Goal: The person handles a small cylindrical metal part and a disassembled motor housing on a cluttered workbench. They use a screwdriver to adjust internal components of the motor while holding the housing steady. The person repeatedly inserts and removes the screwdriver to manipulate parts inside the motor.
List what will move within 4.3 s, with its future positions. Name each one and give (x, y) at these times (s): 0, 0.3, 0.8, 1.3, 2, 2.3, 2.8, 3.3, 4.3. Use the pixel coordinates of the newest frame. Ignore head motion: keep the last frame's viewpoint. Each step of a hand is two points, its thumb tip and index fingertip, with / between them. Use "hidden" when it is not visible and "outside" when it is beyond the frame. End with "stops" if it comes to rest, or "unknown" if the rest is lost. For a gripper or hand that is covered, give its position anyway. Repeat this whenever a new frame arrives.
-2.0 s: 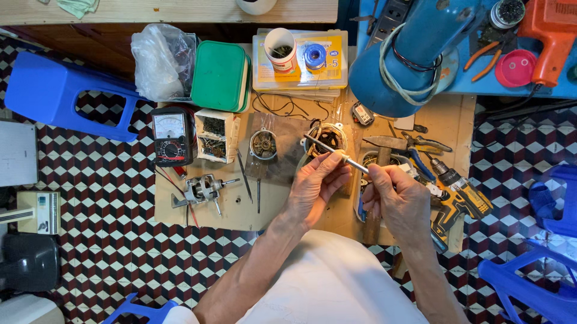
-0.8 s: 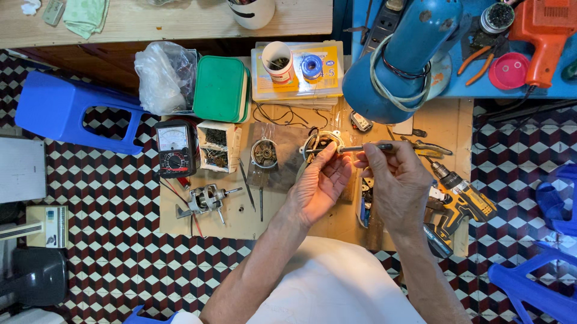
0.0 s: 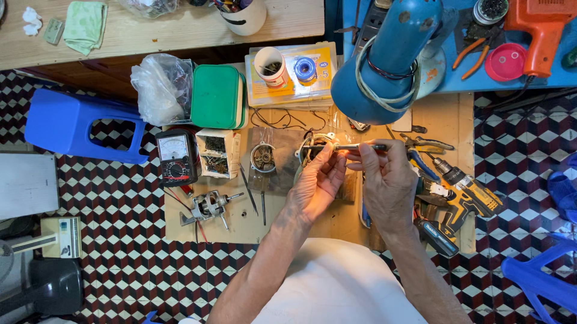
thin metal shaft with a small pale collar: (346, 147) (347, 146) (349, 158) (372, 184) (369, 182) (349, 176) (346, 174) (345, 172) (343, 170)
left hand: (325, 148)/(331, 148) (327, 148)/(331, 146) (338, 159)/(349, 150) (360, 190)/(364, 178) (348, 184)/(354, 175) (336, 177)/(334, 157) (336, 175)/(332, 154) (334, 172)/(333, 154) (335, 170)/(344, 166)
right hand: (364, 148)/(367, 146) (366, 147)/(369, 144) (388, 164)/(383, 159) (409, 186)/(399, 184) (406, 186)/(399, 181) (378, 200)/(378, 192) (377, 197)/(370, 194) (373, 198)/(369, 197) (374, 192)/(361, 194)

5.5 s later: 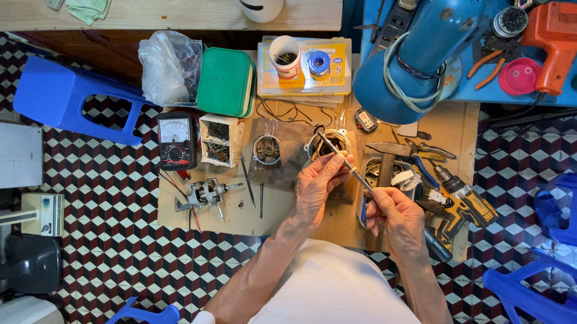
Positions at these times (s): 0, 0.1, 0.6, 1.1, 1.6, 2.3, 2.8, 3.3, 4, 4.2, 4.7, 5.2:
thin metal shaft with a small pale collar: (349, 167) (349, 166) (350, 167) (349, 167) (347, 165) (348, 166) (347, 167) (346, 168) (369, 191) (374, 194) (379, 173) (368, 162)
left hand: (337, 160)/(345, 155) (337, 160)/(344, 154) (337, 159)/(345, 154) (336, 157)/(346, 155) (335, 157)/(345, 153) (334, 158)/(345, 153) (336, 160)/(345, 154) (335, 161)/(345, 154) (357, 182)/(361, 184) (362, 184)/(363, 189) (306, 171)/(306, 166) (302, 159)/(299, 158)

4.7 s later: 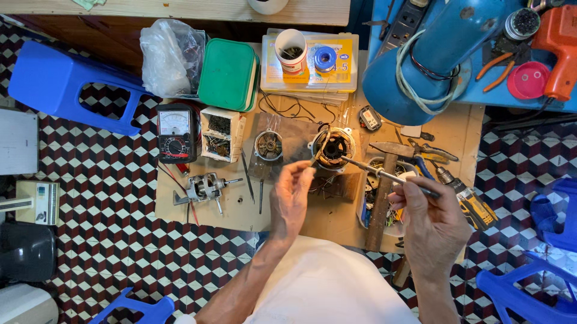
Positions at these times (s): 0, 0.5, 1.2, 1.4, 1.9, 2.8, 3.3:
thin metal shaft with a small pale collar: (390, 176) (379, 165) (339, 142) (332, 141) (331, 142) (363, 180) (353, 198)
left hand: (311, 171)/(311, 165) (307, 158)/(304, 157) (332, 176)/(308, 120) (340, 176)/(313, 121) (346, 171)/(313, 123) (313, 207)/(329, 202) (319, 224)/(327, 224)
right hand: (409, 188)/(410, 180) (407, 175)/(407, 171) (342, 146)/(348, 142) (336, 143)/(342, 140) (331, 145)/(337, 139) (356, 203)/(357, 194) (372, 238)/(367, 223)

